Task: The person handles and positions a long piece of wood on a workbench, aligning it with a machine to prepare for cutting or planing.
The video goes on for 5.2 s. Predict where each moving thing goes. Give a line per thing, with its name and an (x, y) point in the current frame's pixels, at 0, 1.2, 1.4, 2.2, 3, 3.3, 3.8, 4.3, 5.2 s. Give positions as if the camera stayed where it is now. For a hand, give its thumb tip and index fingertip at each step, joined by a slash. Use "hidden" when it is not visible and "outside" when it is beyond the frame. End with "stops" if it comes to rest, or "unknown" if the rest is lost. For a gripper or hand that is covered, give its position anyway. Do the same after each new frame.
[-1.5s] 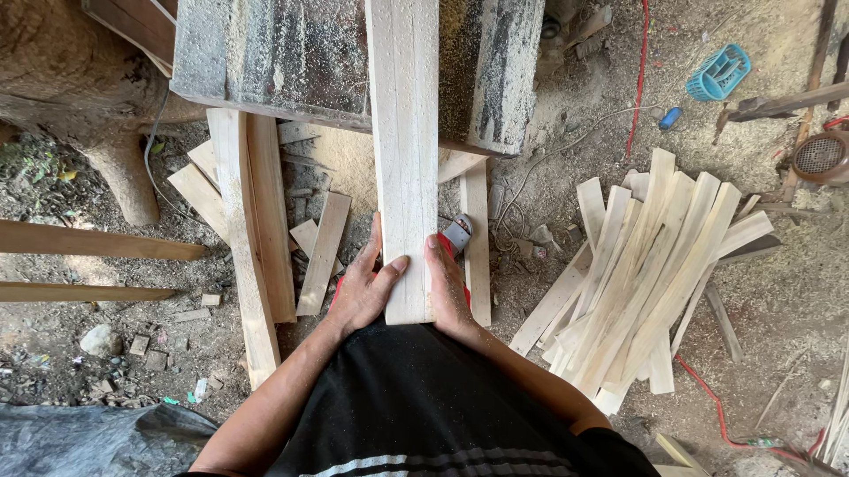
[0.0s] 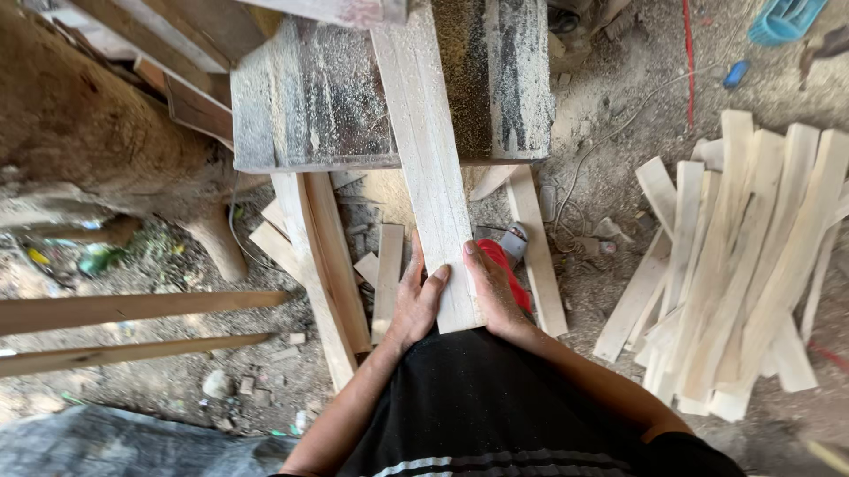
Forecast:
left hand: (445, 268)/(414, 229) (444, 266)/(410, 227) (442, 267)/(408, 224) (444, 266)/(409, 229) (449, 262)/(417, 225) (439, 254)/(408, 214) (432, 249)/(403, 207) (438, 250)/(405, 211) (433, 242)/(401, 202)
right hand: (473, 248)/(453, 248) (471, 241)/(458, 236) (472, 242)/(458, 238) (472, 237)/(465, 233) (477, 233)/(465, 227) (466, 231)/(464, 226) (459, 227)/(453, 220) (467, 222)/(455, 219) (460, 216)/(452, 213)

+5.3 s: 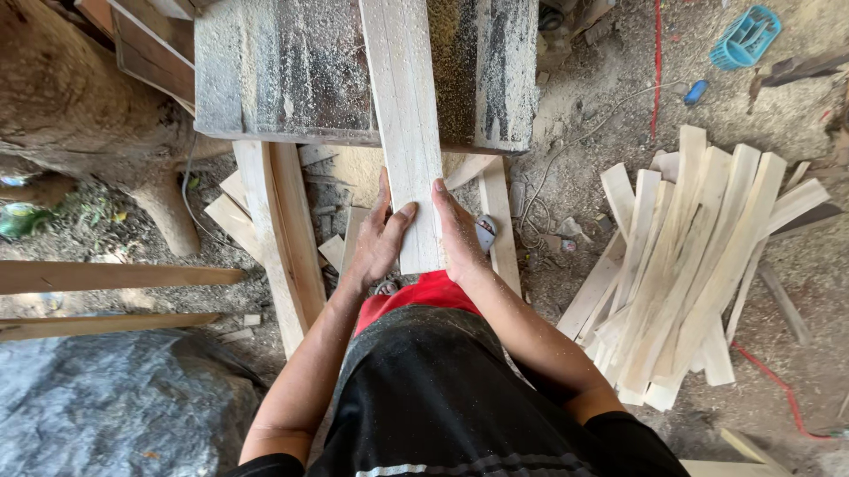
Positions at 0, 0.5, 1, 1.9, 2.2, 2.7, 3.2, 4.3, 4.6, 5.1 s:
left hand: (411, 208)/(379, 168) (404, 202)/(373, 162) (406, 197)/(374, 158) (407, 190)/(377, 152) (408, 188)/(378, 148) (408, 181)/(378, 141) (409, 175)/(378, 137) (414, 168)/(377, 136) (408, 164)/(374, 132) (401, 161)/(369, 126)
right hand: (440, 186)/(430, 185) (433, 179)/(424, 181) (434, 175)/(426, 178) (436, 169)/(427, 169) (436, 166)/(432, 166) (436, 157)/(428, 158) (437, 153)/(428, 156) (442, 147)/(426, 150) (439, 142)/(425, 146) (429, 138)/(421, 138)

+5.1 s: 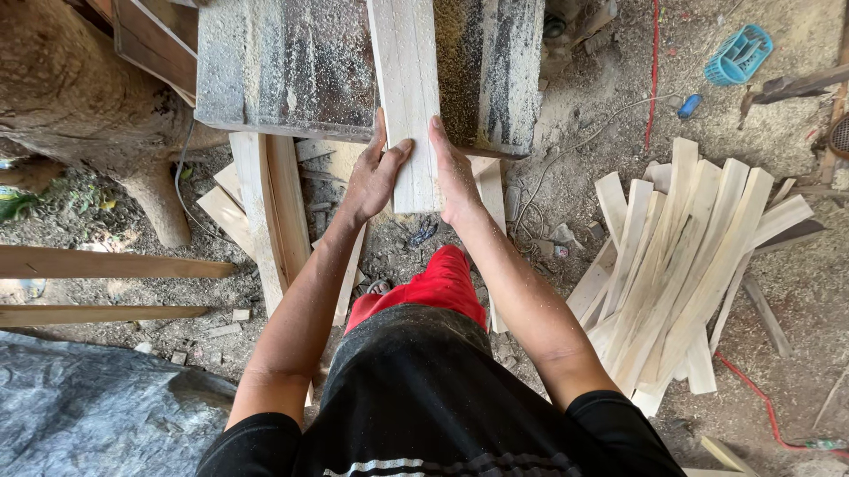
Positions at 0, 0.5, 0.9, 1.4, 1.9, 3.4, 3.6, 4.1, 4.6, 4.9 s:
long pale wooden plank: (409, 98) (403, 95) (393, 94) (398, 112) (405, 116) (406, 116) (406, 116) (405, 112) stops
left hand: (409, 145)/(376, 110) (403, 136)/(374, 99) (397, 167)/(360, 101) (408, 197)/(367, 122) (412, 193)/(371, 115) (413, 182)/(370, 102) (412, 180)/(371, 101) (412, 175)/(370, 97) (411, 170)/(370, 90) (413, 167)/(372, 89)
right hand: (437, 124)/(427, 127) (430, 116)/(424, 114) (414, 142)/(422, 102) (416, 193)/(432, 125) (422, 187)/(435, 120) (421, 177)/(434, 108) (422, 175)/(435, 108) (421, 170)/(435, 103) (424, 160)/(433, 94) (427, 157)/(434, 92)

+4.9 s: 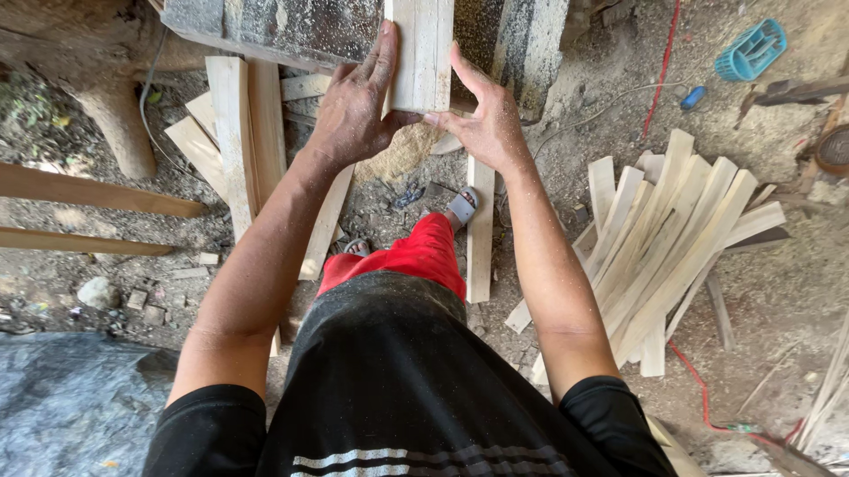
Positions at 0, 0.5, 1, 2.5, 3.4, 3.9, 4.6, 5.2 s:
long pale wooden plank: (422, 56) (424, 56) (422, 55) (423, 48) (422, 41) (423, 37) (412, 28) (410, 28)
left hand: (418, 126)/(386, 27) (419, 126)/(384, 25) (419, 119)/(384, 16) (415, 105)/(396, 8) (409, 96)/outside (419, 92)/outside (402, 89)/outside (402, 96)/outside
right hand: (435, 115)/(453, 43) (431, 117)/(454, 42) (429, 116)/(454, 40) (428, 101)/(452, 26) (427, 92)/(449, 17) (430, 85)/(451, 11) (423, 77)/(442, 5) (424, 82)/outside

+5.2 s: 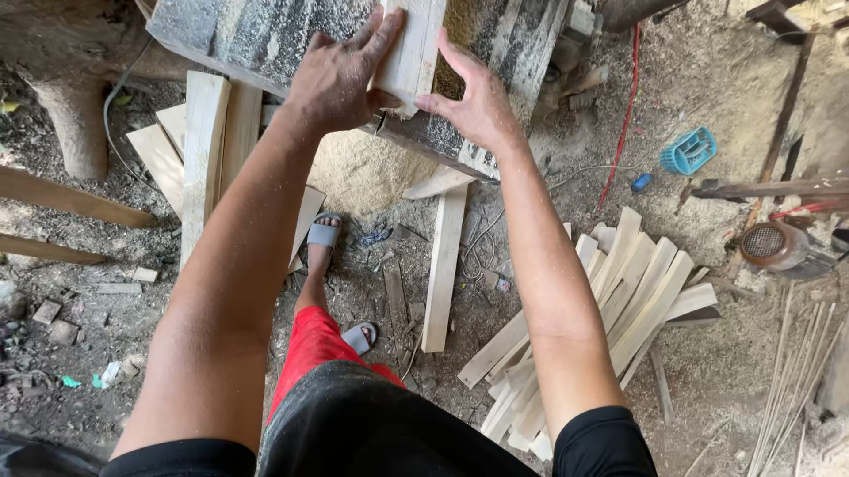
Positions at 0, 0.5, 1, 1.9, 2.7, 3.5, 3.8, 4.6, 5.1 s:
long pale wooden plank: (411, 56) (412, 52) (415, 50) (407, 36) (405, 40) (407, 50) (409, 53) (413, 53) (415, 57)
left hand: (393, 116)/(395, 12) (391, 112)/(396, 9) (393, 114)/(398, 4) (390, 110)/outside (392, 101)/outside (396, 97)/outside (396, 99)/outside (396, 95)/outside (399, 91)/outside
right hand: (416, 107)/(442, 33) (450, 58)/(450, 22) (443, 36)/(446, 5) outside outside outside (438, 2)/outside outside outside

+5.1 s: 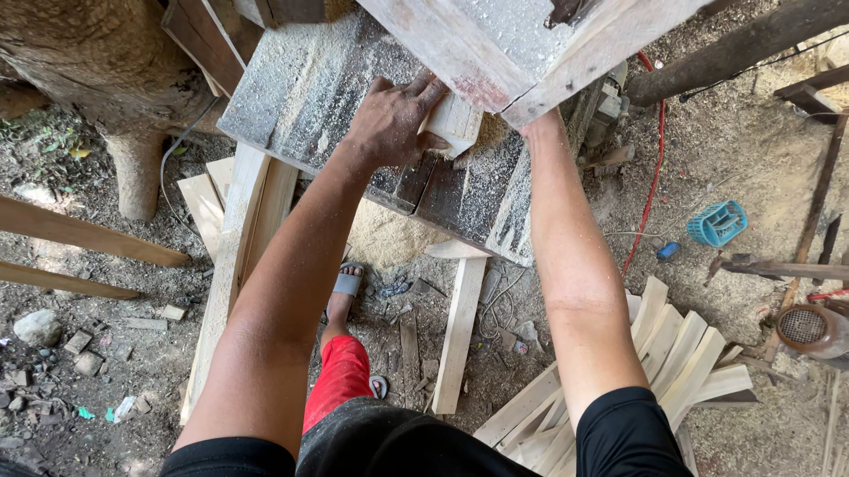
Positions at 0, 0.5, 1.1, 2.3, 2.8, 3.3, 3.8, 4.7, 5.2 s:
long pale wooden plank: (456, 125) (456, 123) (453, 124) (442, 143) hidden hidden hidden hidden hidden
left hand: (445, 152)/(448, 69) (441, 154)/(446, 71) (444, 151)/(445, 72) (440, 126)/(438, 98) (447, 123)/(444, 106) (444, 112)/(443, 105) (434, 113)/(430, 103) (437, 111)/(438, 91) (429, 99)/(427, 78)
right hand: (545, 62)/(500, 62) (547, 51)/(503, 50) (550, 55)/(508, 54) (552, 60)/(518, 52) (544, 53)/(512, 47) stops

